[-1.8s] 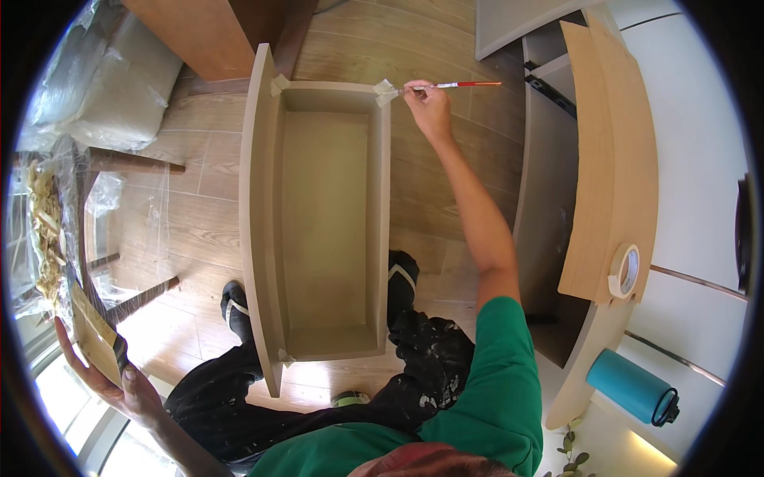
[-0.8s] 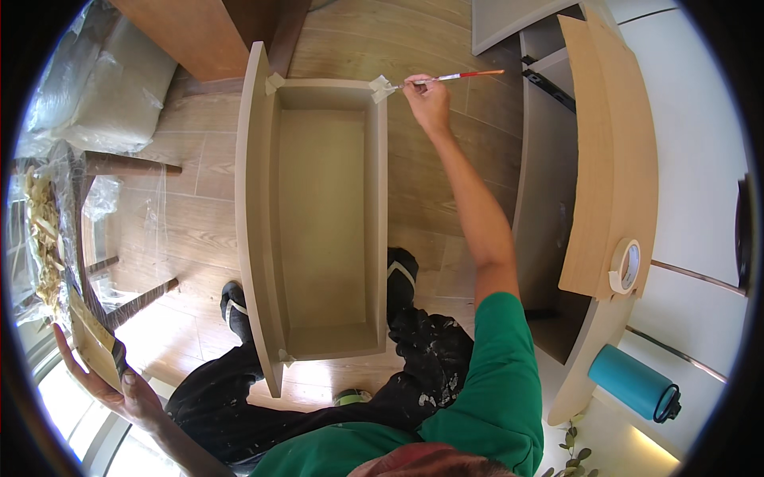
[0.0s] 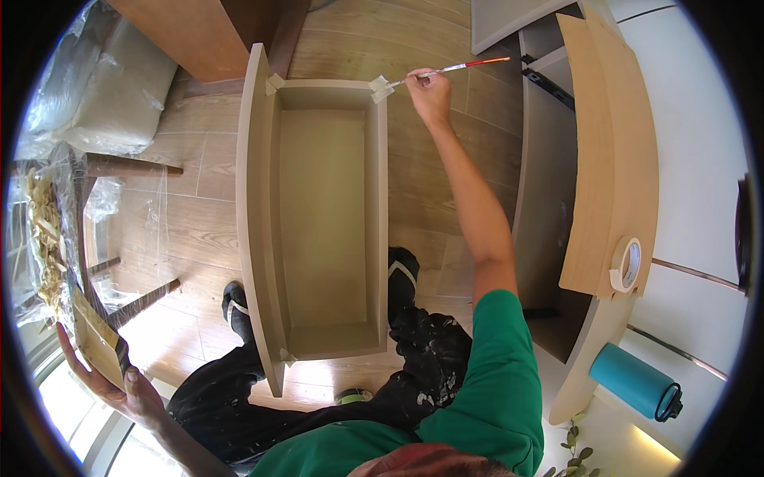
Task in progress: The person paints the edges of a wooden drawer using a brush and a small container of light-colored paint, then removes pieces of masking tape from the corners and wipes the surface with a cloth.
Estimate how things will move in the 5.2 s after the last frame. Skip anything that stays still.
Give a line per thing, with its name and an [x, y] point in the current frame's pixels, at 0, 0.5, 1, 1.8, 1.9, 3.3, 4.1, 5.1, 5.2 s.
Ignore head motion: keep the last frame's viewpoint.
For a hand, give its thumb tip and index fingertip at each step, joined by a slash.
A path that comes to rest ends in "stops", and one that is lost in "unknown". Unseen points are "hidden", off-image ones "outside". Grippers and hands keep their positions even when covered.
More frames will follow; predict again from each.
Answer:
thin red and white paintbrush: [446, 69] [440, 66] [441, 66] [467, 68] [451, 71] outside [452, 70] [445, 65] [448, 64]
small container of beige paint: [99, 339] [100, 335] [99, 335] [118, 342] [134, 348] [186, 432] [136, 352] [118, 340] [118, 340]
left hand: [125, 370]/[64, 327] [126, 368]/[65, 324] [126, 367]/[64, 325] [152, 373]/[74, 322] [170, 378]/[82, 320] [230, 446]/[111, 391] [166, 386]/[81, 332] [150, 370]/[70, 325] [149, 371]/[70, 326]
right hand: [408, 76]/[408, 76] [403, 75]/[403, 73] [406, 75]/[407, 74] [412, 63]/[409, 60] [396, 71]/[389, 67] [278, 476]/[251, 444] [410, 77]/[411, 72] stops

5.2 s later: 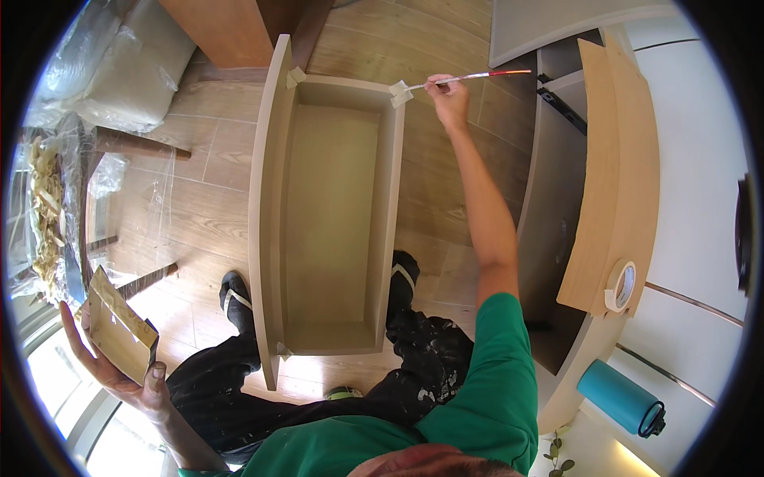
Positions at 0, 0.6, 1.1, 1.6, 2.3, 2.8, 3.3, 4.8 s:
thin red and white paintbrush: [468, 76] [475, 77] [371, 56] [363, 66] [360, 63] [364, 54] [369, 53] [360, 57]
left hand: [153, 361]/[67, 308] [154, 364]/[66, 309] [155, 367]/[63, 316] [148, 362]/[58, 318] stops
right hand: [426, 83]/[428, 80] [431, 77]/[434, 74] [324, 64]/[321, 61] [316, 72]/[315, 70] stops

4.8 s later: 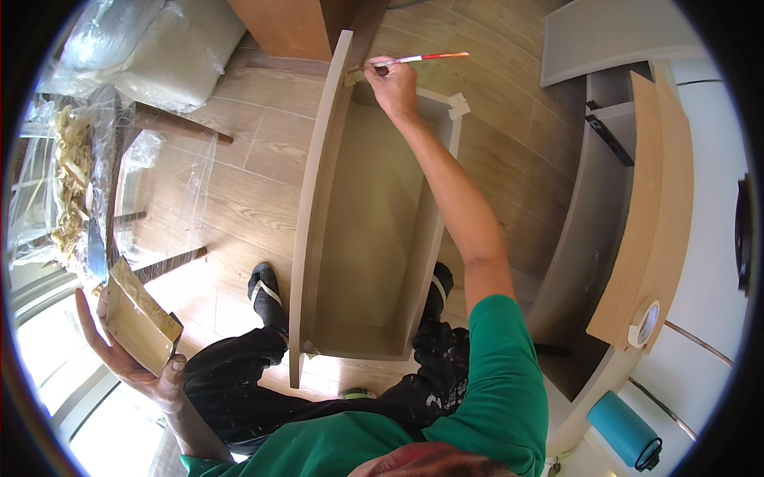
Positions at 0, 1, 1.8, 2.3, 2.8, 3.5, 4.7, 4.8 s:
thin red and white paintbrush: [409, 58] [404, 58] [401, 55] [409, 52] [412, 52] [479, 71] outside [584, 465]
small container of beige paint: [141, 317] [140, 323] [139, 323] [137, 323] [138, 325] [156, 326] [588, 438] [593, 419]
left hand: [174, 354]/[78, 294] [177, 359]/[79, 298] [176, 359]/[81, 297] [175, 360]/[79, 299] [173, 360]/[80, 300] [191, 376]/[88, 293] [571, 425]/[616, 395] [577, 408]/[619, 377]
right hand: [368, 66]/[369, 65] [368, 69]/[369, 65] [366, 70]/[367, 64] [367, 62]/[367, 59] [368, 65]/[370, 63] [421, 53]/[423, 51] outside/[578, 475] [582, 457]/[594, 453]

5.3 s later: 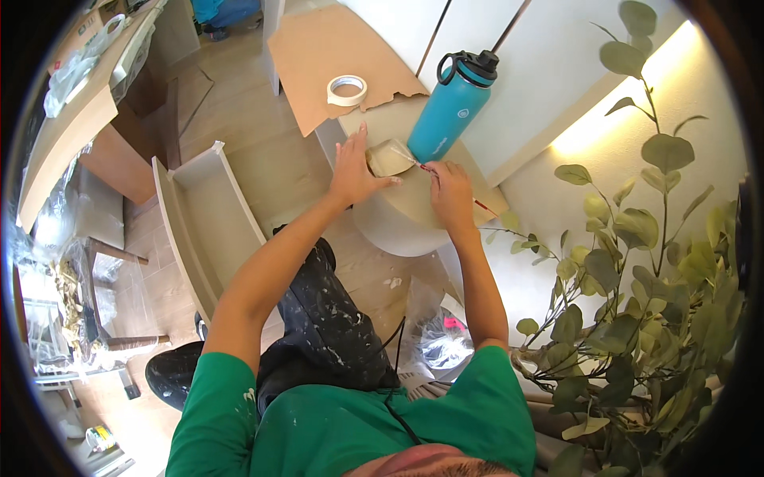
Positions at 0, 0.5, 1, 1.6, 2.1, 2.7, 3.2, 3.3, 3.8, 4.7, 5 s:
thin red and white paintbrush: [442, 179] [444, 188] [455, 196] stops
piece of masking tape: [218, 145] [218, 145] [218, 145] [237, 139] [232, 135] [238, 133] [146, 226] [128, 244] [131, 269] [124, 295] [125, 290]
left hand: [398, 181]/[359, 123] [265, 178]/[234, 134] [157, 288]/[147, 272] [149, 298]/[139, 286] [143, 290]/[135, 282] [148, 289]/[139, 278] [143, 282]/[129, 266] [141, 278]/[134, 263] [138, 282]/[140, 279] [112, 293]/[117, 294] [112, 287]/[117, 290]
right hand: [434, 178]/[429, 167] [427, 183]/[429, 164] [254, 159]/[256, 155] [237, 137]/[238, 136] [235, 132]/[236, 132] [242, 140]/[247, 128] [168, 216]/[164, 215] [155, 239]/[149, 239] [151, 275]/[133, 265] [180, 170]/[180, 170] [180, 171]/[181, 170]

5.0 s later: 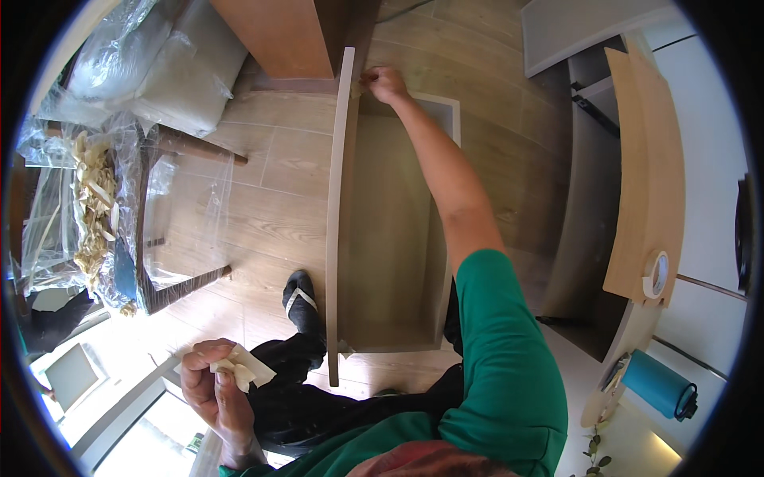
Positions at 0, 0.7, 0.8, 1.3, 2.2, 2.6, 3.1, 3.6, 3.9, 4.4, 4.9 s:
piece of masking tape: [245, 367] [244, 374] [243, 376] [240, 376] [305, 412] [342, 428] [344, 400] [356, 435] [351, 449] [344, 389] [204, 332]
piece of masking tape: [363, 82] [365, 81] [361, 81] [362, 79] outside [362, 456] [391, 423] [365, 431] [360, 449] hidden hidden
left hand: [220, 371]/[221, 354] [221, 377]/[219, 357] [220, 379]/[218, 358] [216, 378]/[215, 358] [274, 438]/[287, 404] [340, 445]/[342, 426] [339, 413]/[337, 398] [359, 419]/[358, 397] [345, 438]/[357, 422] [330, 393]/[334, 371] [199, 416]/[189, 386]
right hand: [364, 80]/[365, 77] [358, 85]/[369, 65] [359, 85]/[365, 67] [357, 79]/[366, 66] [344, 474]/[328, 472] [371, 467]/[357, 463] [414, 423]/[395, 401] [399, 437]/[372, 413] [419, 443]/[364, 435] outside [351, 327]/[345, 319]

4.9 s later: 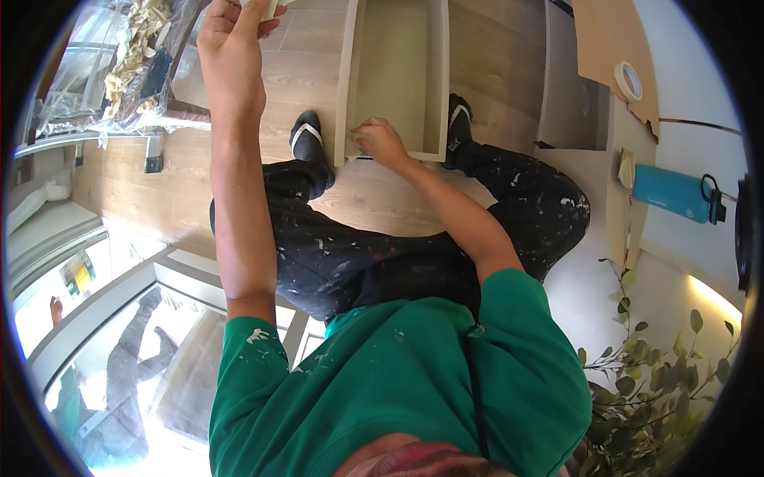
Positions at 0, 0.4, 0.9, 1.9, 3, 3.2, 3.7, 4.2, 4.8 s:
piece of masking tape: [265, 7] [262, 18] hidden hidden hidden outside [383, 40] [377, 34] [205, 9]
piece of masking tape: [353, 145] [353, 149] [382, 140] [362, 154] [368, 147] [398, 83] [391, 19] [369, 23] hidden
left hand: outside outside outside outside outside outside [388, 31]/[398, 28] [384, 26]/[384, 20] [199, 12]/[208, 6]
right hand: [360, 140]/[355, 132] [353, 144]/[351, 142] [377, 146]/[383, 136] [362, 155]/[367, 142] [373, 145]/[384, 135] [407, 95]/[417, 85] [415, 42]/[415, 29] [398, 38]/[398, 25] [547, 138]/[549, 123]

